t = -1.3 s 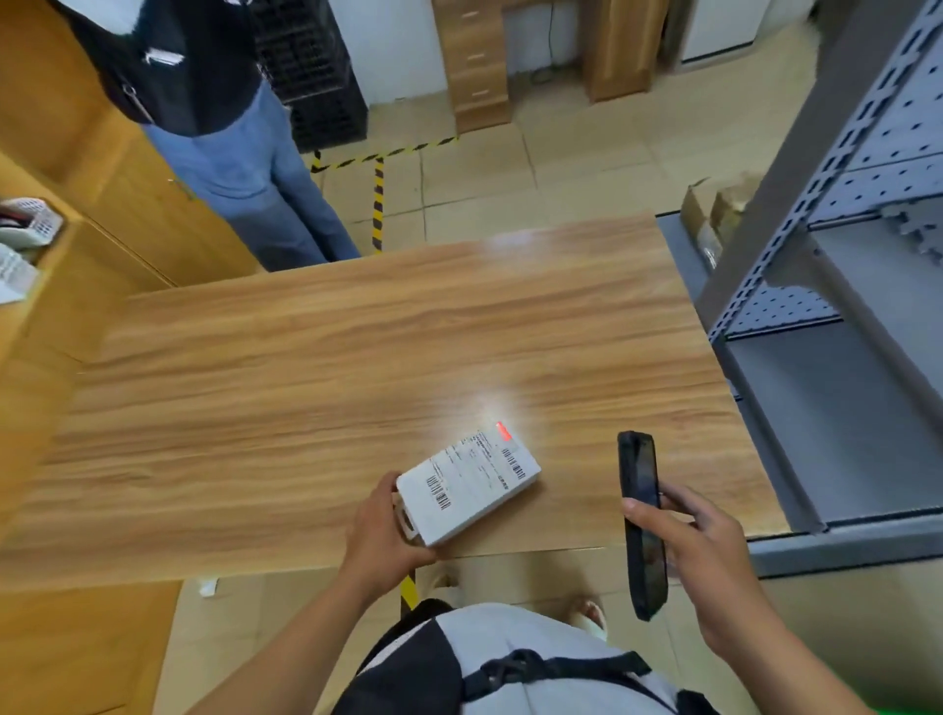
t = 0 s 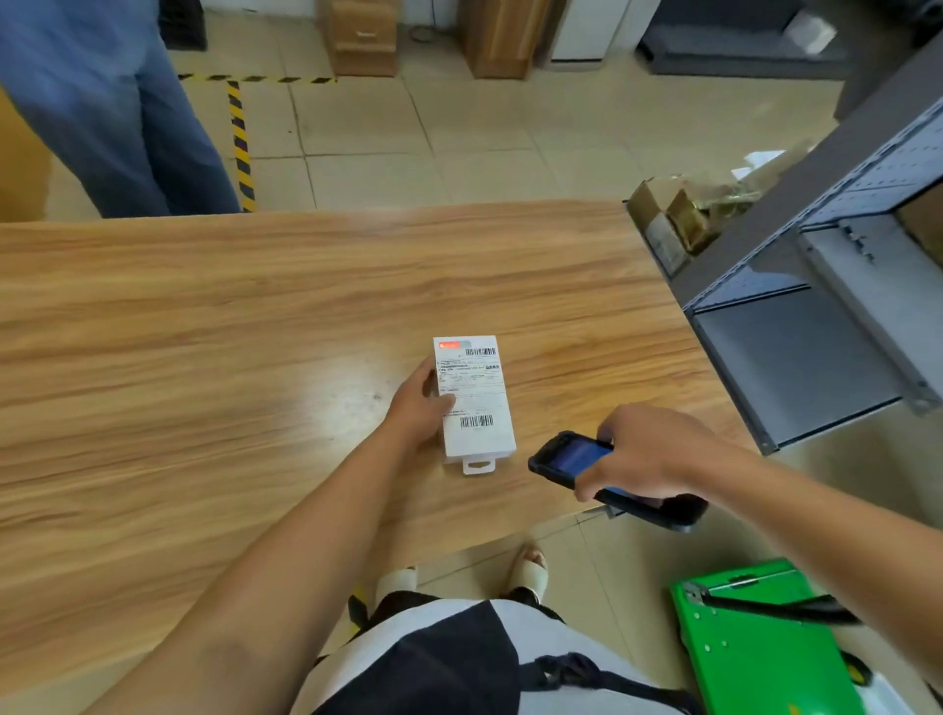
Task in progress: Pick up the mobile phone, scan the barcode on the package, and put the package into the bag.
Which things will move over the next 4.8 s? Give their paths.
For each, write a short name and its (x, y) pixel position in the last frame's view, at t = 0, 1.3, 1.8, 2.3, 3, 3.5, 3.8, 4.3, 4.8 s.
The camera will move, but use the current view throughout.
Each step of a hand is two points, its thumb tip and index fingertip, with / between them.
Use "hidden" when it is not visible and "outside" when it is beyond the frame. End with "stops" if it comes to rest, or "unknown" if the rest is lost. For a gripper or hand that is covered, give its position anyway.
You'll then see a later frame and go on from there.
white barcode-labeled box: (473, 398) (312, 486) outside outside hidden hidden hidden hidden hidden
black mobile phone: (616, 481) (492, 466) (148, 535) outside outside (69, 508) (309, 443) (612, 434) (654, 423)
left hand: (446, 405)/(448, 358) (330, 544)/(265, 483) outside outside outside outside (122, 392)/(132, 369) (432, 441)/(443, 429) (429, 465)/(439, 457)
right hand: (572, 492)/(613, 475) (471, 457)/(469, 441) (104, 537)/(122, 486) outside outside/(14, 510) (5, 500)/(102, 441) (282, 429)/(300, 389) (587, 423)/(599, 416) (630, 423)/(663, 408)

